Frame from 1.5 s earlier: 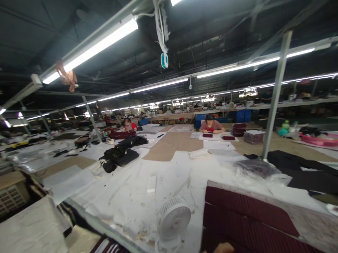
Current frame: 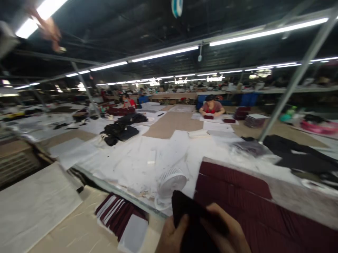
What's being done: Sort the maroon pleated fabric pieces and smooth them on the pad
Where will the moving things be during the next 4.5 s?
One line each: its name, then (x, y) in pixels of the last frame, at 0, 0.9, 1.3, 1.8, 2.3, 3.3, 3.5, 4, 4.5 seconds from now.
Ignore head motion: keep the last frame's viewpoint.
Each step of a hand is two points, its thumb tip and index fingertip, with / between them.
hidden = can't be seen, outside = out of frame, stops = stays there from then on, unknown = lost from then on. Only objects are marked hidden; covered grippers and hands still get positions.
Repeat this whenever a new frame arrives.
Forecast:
stack of maroon fabric pieces: (196, 225) (233, 234) (243, 234) (248, 237) (246, 237) (244, 237) (247, 242) (250, 243) (252, 246)
left hand: (186, 212)/(192, 208) (223, 212)/(218, 199) (237, 211)/(230, 196) (246, 219)/(235, 198) (218, 194)/(232, 196) (236, 215)/(226, 196) (237, 220)/(229, 200) (241, 221)/(230, 200) (246, 227)/(237, 207)
right hand: (201, 223)/(203, 223) (255, 229)/(250, 213) (257, 229)/(244, 219) (259, 234)/(246, 217) (259, 232)/(249, 220) (258, 230)/(255, 224) (267, 236)/(263, 215) (270, 235)/(257, 232) (277, 242)/(269, 216)

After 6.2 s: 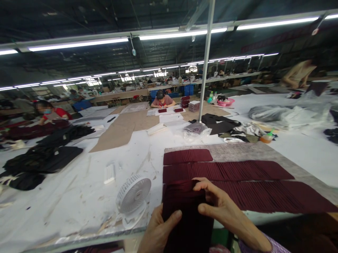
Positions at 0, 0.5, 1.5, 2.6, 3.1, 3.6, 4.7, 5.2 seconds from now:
stack of maroon fabric pieces: (187, 216) (184, 208) (186, 211) (185, 208) (185, 214) (186, 212) (191, 215) (190, 214)
left hand: (182, 209)/(184, 199) (178, 197)/(175, 182) (180, 201)/(178, 186) (179, 201)/(178, 188) (177, 206)/(177, 190) (171, 194)/(172, 179) (168, 186)/(176, 184) (170, 186)/(175, 181)
right hand: (196, 207)/(193, 193) (194, 202)/(187, 192) (198, 201)/(192, 188) (190, 201)/(184, 192) (197, 200)/(192, 182) (191, 203)/(185, 195) (197, 207)/(190, 197) (199, 209)/(191, 200)

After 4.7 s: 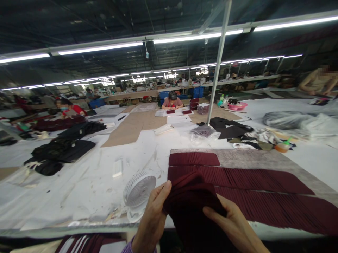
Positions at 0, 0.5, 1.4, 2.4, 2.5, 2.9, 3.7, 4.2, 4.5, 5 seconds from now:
stack of maroon fabric pieces: (195, 212) (195, 212) (194, 209) (189, 200) (187, 200) (185, 204) (182, 201) stops
left hand: (176, 182)/(183, 182) (177, 183)/(182, 179) (180, 179)/(185, 178) (184, 197)/(184, 186) (182, 198)/(181, 188) (179, 201)/(179, 191) (177, 193)/(175, 182) (157, 186)/(167, 179) (160, 181)/(169, 175) (156, 181)/(167, 174)
right hand: (202, 207)/(195, 197) (204, 209)/(196, 199) (198, 205)/(189, 192) (195, 196)/(193, 188) (198, 196)/(199, 176) (196, 197)/(196, 176) (190, 193)/(186, 185) (193, 197)/(191, 199) (191, 197)/(188, 195) (191, 194)/(186, 186)

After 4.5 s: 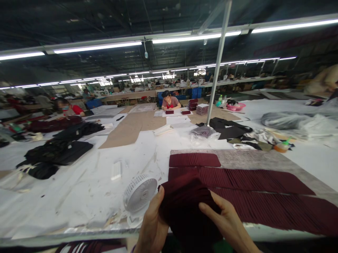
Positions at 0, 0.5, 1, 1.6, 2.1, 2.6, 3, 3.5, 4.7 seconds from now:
stack of maroon fabric pieces: (190, 209) (189, 208) (190, 209) (201, 197) (242, 170) (232, 162) (219, 158) (218, 159) (215, 155)
left hand: (164, 186)/(174, 179) (160, 186)/(171, 179) (182, 203)/(175, 185) (193, 189)/(184, 176) (180, 178)/(176, 174) (181, 184)/(177, 175) stops
right hand: (198, 202)/(194, 201) (197, 200)/(191, 190) (198, 199)/(192, 192) (208, 184)/(204, 184) (242, 162)/(243, 165) (225, 156)/(228, 159) (211, 154)/(212, 155) (210, 155)/(212, 155) (211, 157)/(209, 159)

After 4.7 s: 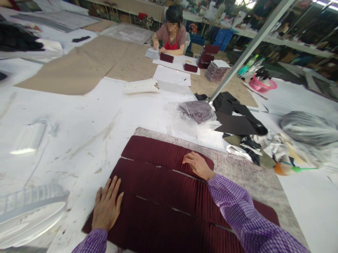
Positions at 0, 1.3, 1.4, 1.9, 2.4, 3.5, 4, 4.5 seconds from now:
right hand: (187, 164)/(182, 165) (190, 165)/(187, 163) (189, 166)/(186, 165) (185, 155)/(188, 146) (193, 153)/(193, 146) (196, 156)/(195, 153) (201, 158)/(204, 160) (201, 158)/(204, 160)

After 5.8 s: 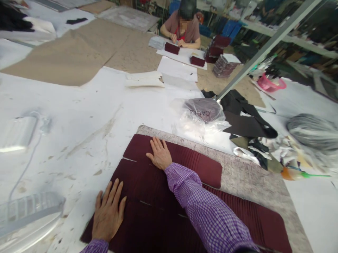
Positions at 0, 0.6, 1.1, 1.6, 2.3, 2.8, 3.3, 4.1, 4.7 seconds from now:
right hand: (146, 153)/(151, 140) (196, 155)/(202, 147) (210, 165)/(215, 156) (167, 161)/(173, 153) (115, 238)/(122, 209) outside/(112, 234) outside unknown

